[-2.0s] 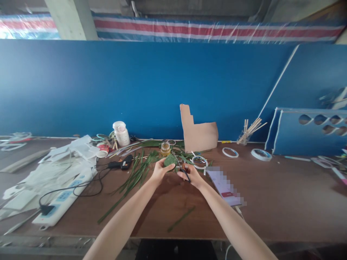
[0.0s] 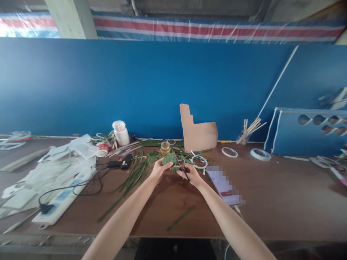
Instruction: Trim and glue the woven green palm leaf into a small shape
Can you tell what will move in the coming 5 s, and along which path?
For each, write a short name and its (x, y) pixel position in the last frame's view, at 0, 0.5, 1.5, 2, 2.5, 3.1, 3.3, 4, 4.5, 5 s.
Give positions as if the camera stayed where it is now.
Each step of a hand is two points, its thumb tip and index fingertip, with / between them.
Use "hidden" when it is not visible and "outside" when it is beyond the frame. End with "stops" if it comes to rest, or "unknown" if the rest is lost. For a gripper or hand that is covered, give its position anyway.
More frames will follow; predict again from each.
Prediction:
woven green palm leaf piece: (169, 159) (170, 159) (169, 162) (169, 166) (170, 166) (169, 167) (169, 164) (167, 162) stops

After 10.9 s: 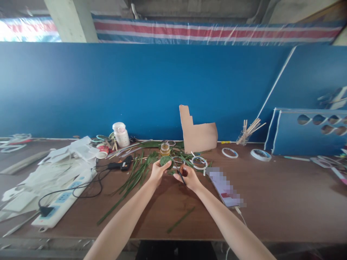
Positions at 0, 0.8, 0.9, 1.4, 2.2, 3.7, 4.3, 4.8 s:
woven green palm leaf piece: (165, 160) (166, 162) (166, 162) (167, 162) (168, 163) (168, 162) (175, 169) (179, 164)
black-handled scissors: (179, 173) (180, 173) (180, 173) (180, 172) (181, 172) (184, 169) (186, 163) (190, 162)
left hand: (171, 162)/(168, 165) (172, 163)/(169, 165) (171, 163)/(169, 165) (172, 163)/(170, 166) (173, 164)/(170, 168) (173, 165)/(172, 163) (170, 173)/(177, 161) (179, 173)/(177, 166)
right hand: (175, 175)/(183, 176) (175, 175)/(184, 176) (175, 175)/(184, 176) (176, 174)/(184, 176) (176, 175)/(184, 176) (181, 171)/(185, 173) (181, 169)/(184, 168) (185, 166)/(190, 166)

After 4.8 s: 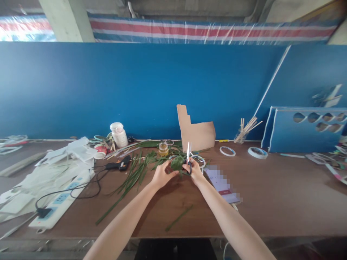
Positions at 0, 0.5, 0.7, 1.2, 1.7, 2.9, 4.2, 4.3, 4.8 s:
woven green palm leaf piece: (177, 163) (176, 165) (176, 170) (173, 176) (173, 176) (175, 172) (185, 160) (186, 160) (184, 163)
black-handled scissors: (188, 160) (187, 160) (184, 163) (180, 165) (181, 164) (184, 162) (198, 157) (199, 157) (195, 158)
left hand: (178, 172)/(175, 165) (166, 160)/(168, 165) (172, 165)/(170, 159) (172, 165)/(173, 168) (171, 163)/(171, 166) (170, 161)/(171, 164) (164, 160)/(163, 157) (168, 165)/(167, 160) (170, 165)/(171, 166)
right hand: (183, 165)/(188, 165) (182, 166)/(188, 165) (180, 168)/(186, 167) (178, 173)/(183, 171) (177, 173)/(183, 171) (179, 167)/(185, 167) (191, 158)/(197, 162) (193, 158)/(198, 162) (190, 162)/(194, 165)

